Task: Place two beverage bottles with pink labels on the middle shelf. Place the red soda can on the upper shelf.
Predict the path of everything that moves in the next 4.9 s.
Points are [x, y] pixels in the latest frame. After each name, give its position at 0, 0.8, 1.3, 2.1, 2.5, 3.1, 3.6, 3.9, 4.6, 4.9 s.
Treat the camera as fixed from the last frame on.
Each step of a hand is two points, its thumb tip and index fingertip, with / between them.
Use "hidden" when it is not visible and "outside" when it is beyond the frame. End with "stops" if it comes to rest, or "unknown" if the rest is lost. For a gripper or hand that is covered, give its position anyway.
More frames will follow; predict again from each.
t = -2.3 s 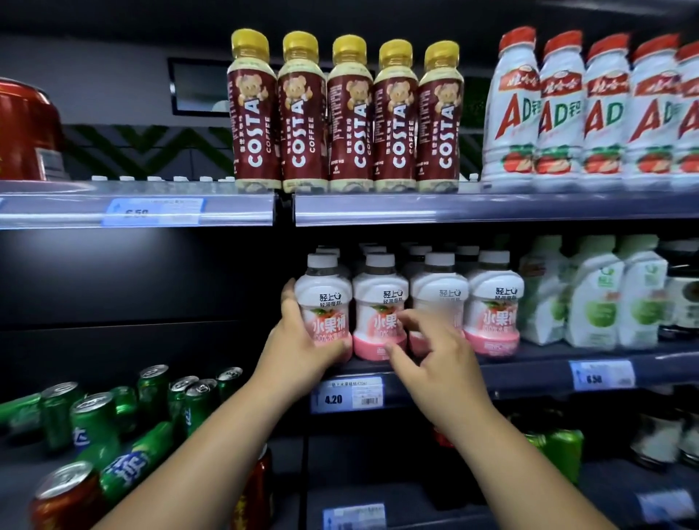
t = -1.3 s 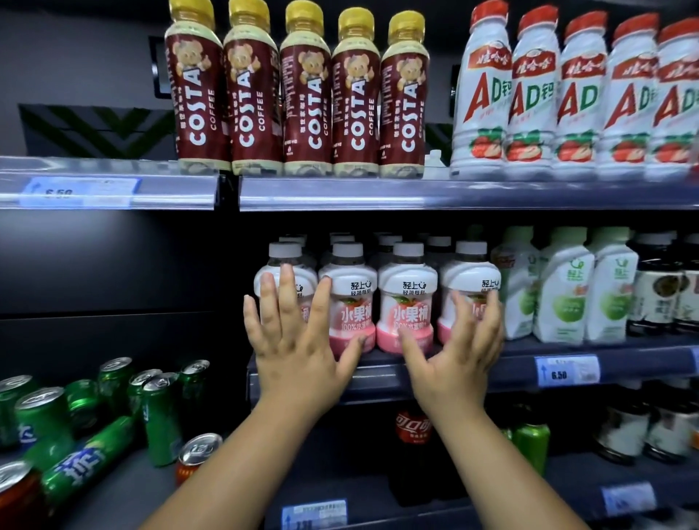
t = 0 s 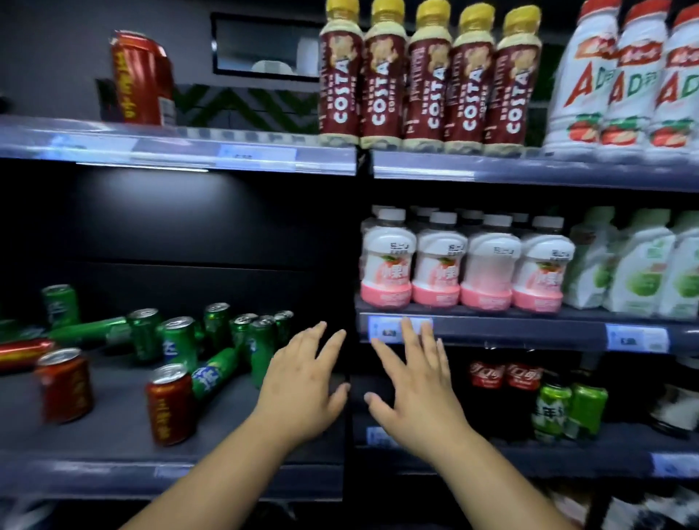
red can with yellow characters: [20, 355] [20, 355] [20, 355] [25, 355] [45, 365] [20, 395] [19, 393] [0, 385] outside outside
red can with yellow characters: hidden [25, 394] [25, 394] [49, 379] [46, 382] [34, 386] [30, 388] [26, 380] outside outside
left hand: [347, 390]/[338, 337] outside outside outside/[14, 342] [12, 379]/[24, 344] outside outside outside outside outside
right hand: [366, 389]/[375, 330] outside/[30, 487] [1, 450]/[34, 403] [21, 399]/[82, 352] [17, 404]/[75, 359] [7, 407]/[58, 373] outside/[54, 373] outside/[48, 368] outside outside

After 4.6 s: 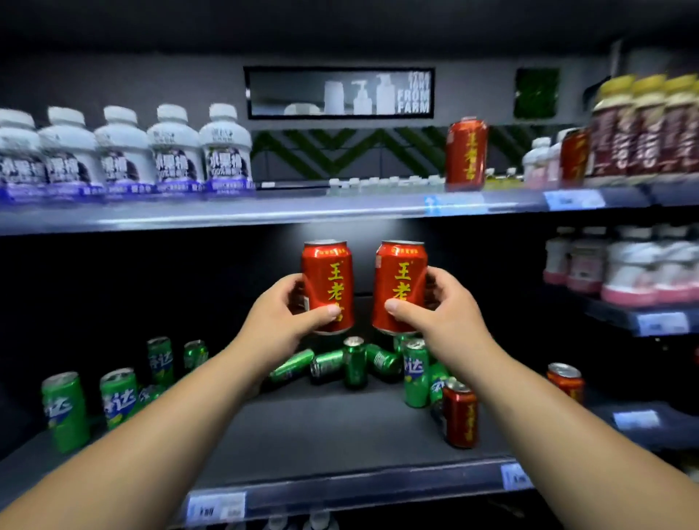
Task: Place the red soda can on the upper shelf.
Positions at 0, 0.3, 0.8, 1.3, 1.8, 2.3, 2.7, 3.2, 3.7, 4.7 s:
red can with yellow characters: [328, 286] [358, 233] [438, 135] [422, 149] [420, 153] [417, 152] [419, 153] [424, 153] [422, 154] [418, 157]
red can with yellow characters: [400, 286] [440, 238] [533, 137] [500, 148] [496, 151] [496, 150] [499, 150] [496, 150] stops
left hand: [340, 312]/[322, 288] [372, 257]/[354, 233] [456, 152]/[433, 130] [443, 159]/[418, 154] [458, 170]/[407, 146] [451, 168]/[405, 143] [450, 170]/[409, 123] [444, 169]/[429, 106] [444, 169]/[427, 106] [473, 327]/[456, 287]
right hand: [387, 308]/[408, 273] [423, 254]/[447, 221] [524, 151]/[544, 115] [493, 157]/[508, 147] [486, 166]/[514, 150] [488, 165]/[516, 151] [492, 168]/[527, 107] [494, 167]/[522, 112] [495, 167]/[524, 112] [500, 347]/[488, 293]

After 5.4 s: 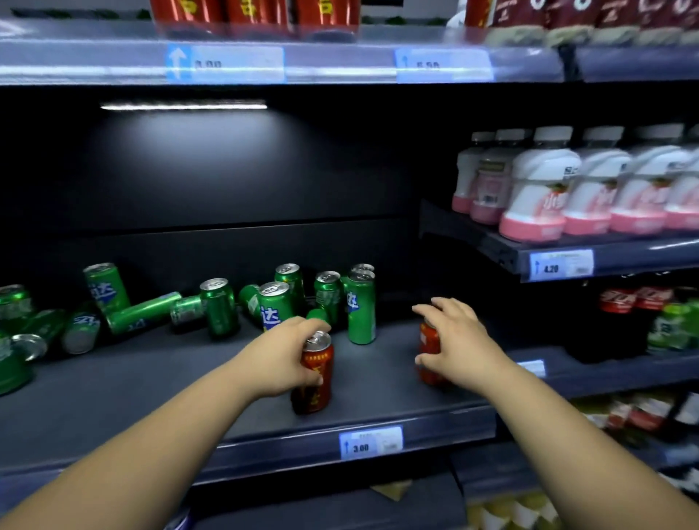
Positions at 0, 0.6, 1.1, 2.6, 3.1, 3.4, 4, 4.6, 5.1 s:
red can with yellow characters: [313, 373] [360, 363] [348, 317] outside outside outside outside outside outside
red can with yellow characters: [433, 352] [415, 362] [403, 312] outside outside outside outside outside outside
left hand: [320, 383]/[328, 327] [373, 389]/[349, 313] [362, 341]/[335, 293] outside outside outside outside [153, 45]/outside [111, 215]/[106, 143]
right hand: [415, 360]/[414, 306] [404, 386]/[422, 320] [394, 338]/[415, 278] outside outside outside outside [352, 41]/outside [264, 236]/[274, 162]

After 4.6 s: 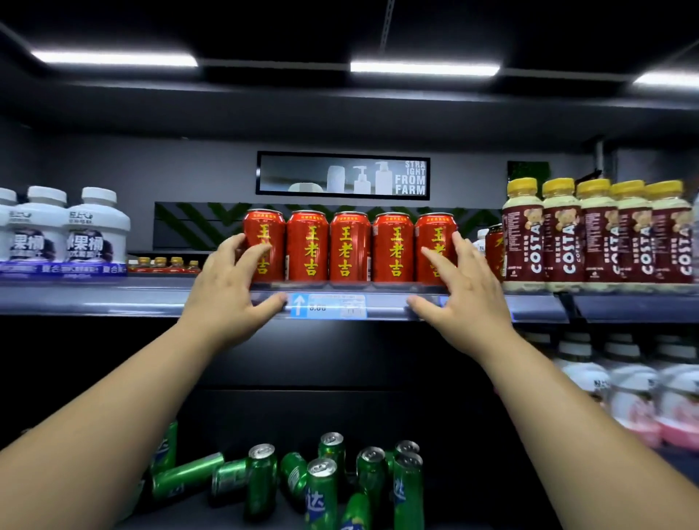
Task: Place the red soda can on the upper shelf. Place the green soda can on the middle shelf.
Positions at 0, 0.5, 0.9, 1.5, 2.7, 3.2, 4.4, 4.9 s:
left hand: [284, 294]/[264, 243] [238, 416]/[240, 354] outside outside outside outside outside outside
right hand: [410, 295]/[426, 244] [340, 438]/[351, 373] outside/[199, 516] outside outside outside outside outside

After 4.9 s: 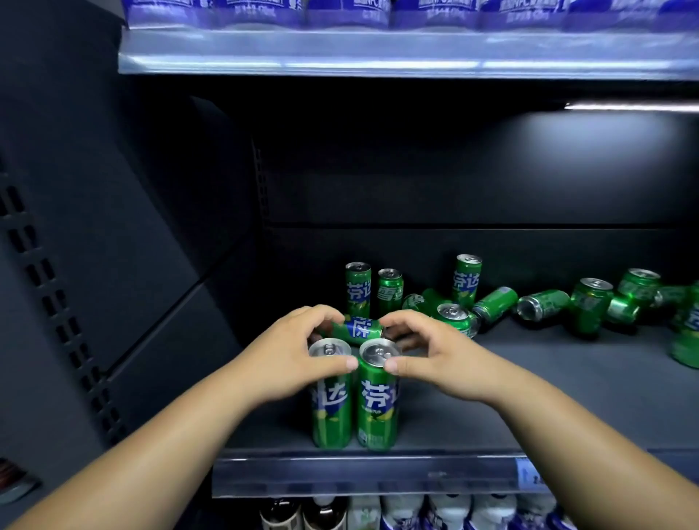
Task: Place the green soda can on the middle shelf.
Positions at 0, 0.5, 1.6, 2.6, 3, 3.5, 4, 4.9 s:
green Fanta can: [358, 290] [358, 290] [352, 290] [328, 325] [337, 332] [338, 333] [340, 335] hidden
green Fanta can: [356, 330] [356, 330] [371, 325] [380, 322] [374, 331] [374, 333] [376, 331] hidden
left hand: [355, 365]/[349, 326] [347, 307]/[339, 283] [354, 290]/[347, 273] [330, 318]/[330, 291] [336, 331]/[345, 304] [338, 322]/[349, 307] [378, 312]/[381, 294] [489, 277]/[483, 260]
right hand: [382, 368]/[379, 327] [369, 334]/[382, 309] [380, 323]/[399, 301] [375, 317]/[372, 286] [373, 333]/[364, 292] [372, 328]/[362, 299] [412, 318]/[404, 298] [520, 319]/[521, 299]

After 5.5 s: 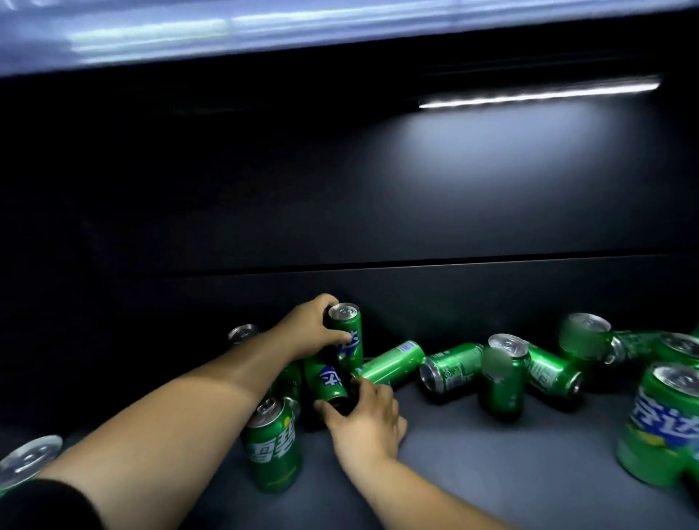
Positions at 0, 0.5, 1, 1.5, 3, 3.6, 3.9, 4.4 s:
green Fanta can: [345, 335] [344, 335] [345, 379] [349, 422] outside outside outside hidden
green Fanta can: [325, 381] [330, 385] [374, 416] [393, 451] outside outside outside hidden
left hand: [350, 339]/[342, 310] [344, 333]/[339, 314] [344, 371]/[343, 345] [351, 415]/[354, 369] outside/[109, 503] outside/[149, 475] [267, 515]/[289, 433] [462, 433]/[450, 387]
right hand: [318, 398]/[354, 377] [322, 404]/[352, 390] [398, 417]/[398, 346] [384, 426]/[379, 362] outside/[151, 476] outside/[177, 491] [296, 524]/[316, 459] [547, 456]/[548, 408]

